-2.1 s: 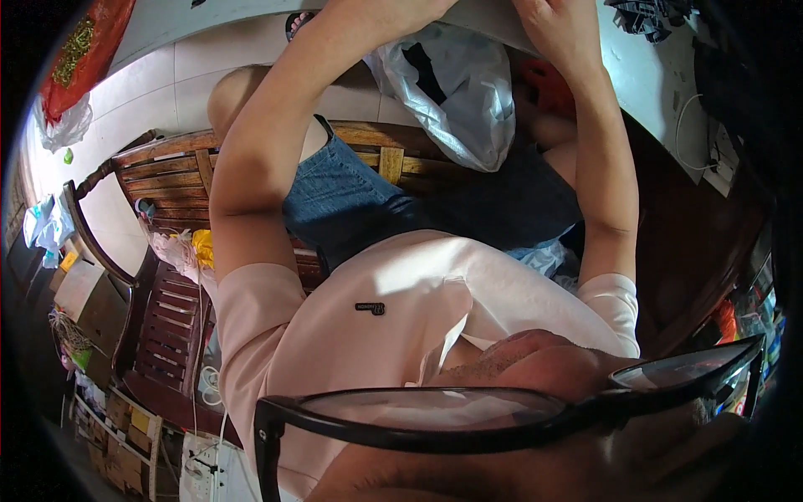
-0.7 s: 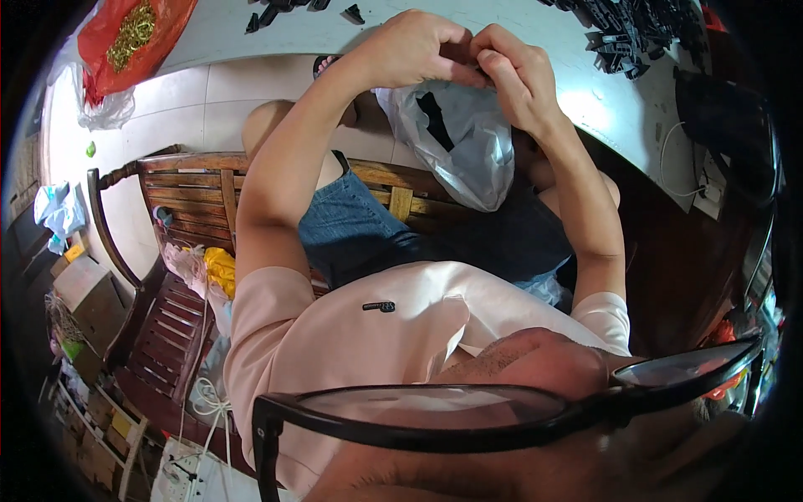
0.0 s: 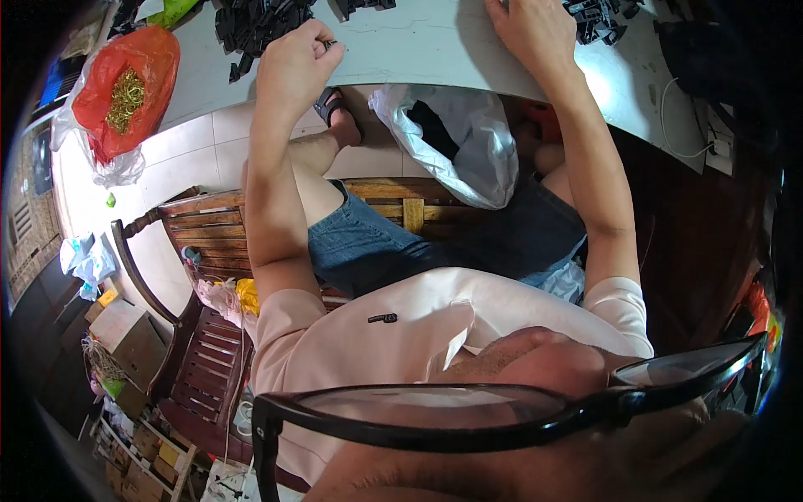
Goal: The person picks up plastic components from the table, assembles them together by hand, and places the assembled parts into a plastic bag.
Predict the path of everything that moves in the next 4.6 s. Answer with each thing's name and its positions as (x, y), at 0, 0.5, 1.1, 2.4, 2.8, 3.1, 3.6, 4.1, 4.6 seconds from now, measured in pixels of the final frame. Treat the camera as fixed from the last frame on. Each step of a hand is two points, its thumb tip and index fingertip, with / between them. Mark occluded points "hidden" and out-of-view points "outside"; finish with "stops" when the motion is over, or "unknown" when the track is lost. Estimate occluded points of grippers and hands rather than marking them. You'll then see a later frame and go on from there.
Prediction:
black plastic clip piece: (326, 45) (420, 37) hidden (416, 51) (427, 49) (435, 67) (446, 95) hidden hidden
black plastic clip piece: hidden (500, 10) hidden hidden (457, 40) (454, 62) (450, 95) hidden hidden
left hand: (346, 47)/(329, 40) (418, 45)/(418, 29) (424, 46)/(423, 35) (425, 56)/(423, 42) (433, 62)/(429, 46) (448, 88)/(439, 75) (364, 11)/outside (377, 20)/(375, 3) (383, 28)/(381, 14)
right hand: outside (487, 1)/outside (459, 25)/(462, 28) (437, 41)/(441, 32) (449, 37)/(458, 33) (450, 54)/(447, 62) (436, 109)/(441, 94) (408, 21)/outside (424, 26)/(425, 2)

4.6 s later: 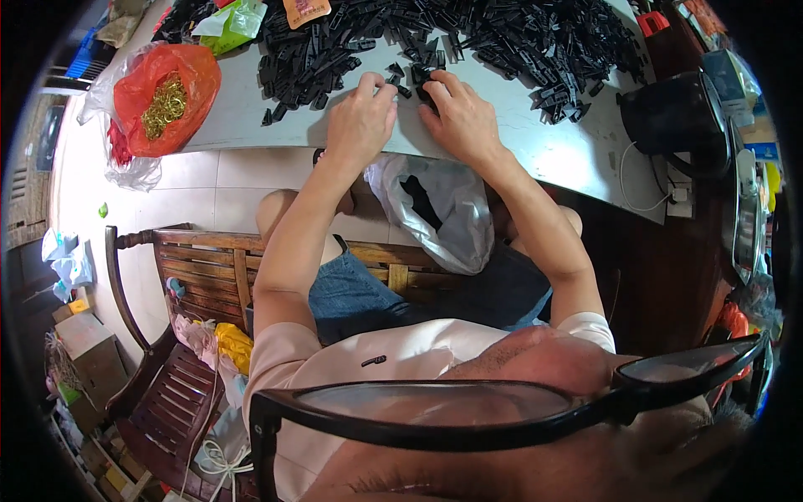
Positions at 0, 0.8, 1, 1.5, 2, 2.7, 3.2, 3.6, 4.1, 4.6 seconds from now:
left hand: (392, 105)/(393, 92) (383, 104)/(381, 86) (383, 99)/(378, 80) (381, 99)/(374, 86) (389, 101)/(383, 91) (405, 103)/(408, 92) (397, 95)/(408, 88) (411, 107)/(419, 96) (419, 119)/(424, 111) (426, 134)/(426, 125)
right hand: (425, 107)/(428, 86) (437, 107)/(438, 92) (435, 108)/(442, 88) (444, 93)/(444, 80) (449, 87)/(448, 65) (457, 106)/(452, 117) (451, 122)/(440, 129) (478, 96)/(470, 109) (475, 88)/(466, 106) (460, 120)/(462, 125)

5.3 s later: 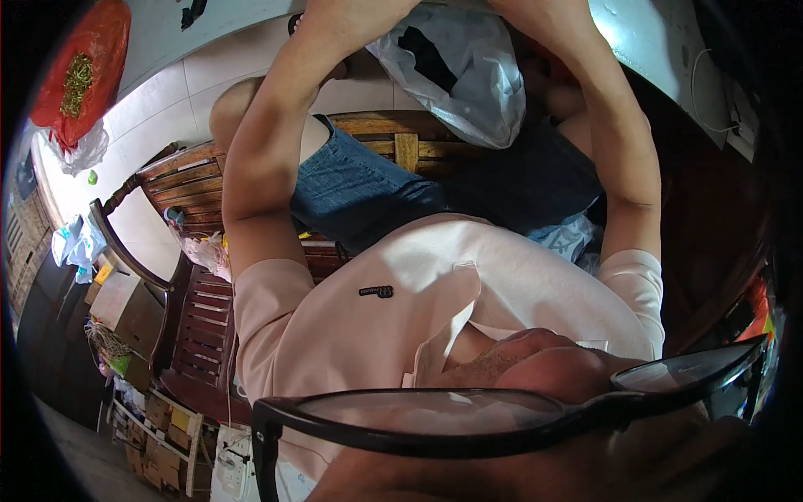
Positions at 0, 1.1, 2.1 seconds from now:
left hand: outside (445, 24)/(434, 5) outside

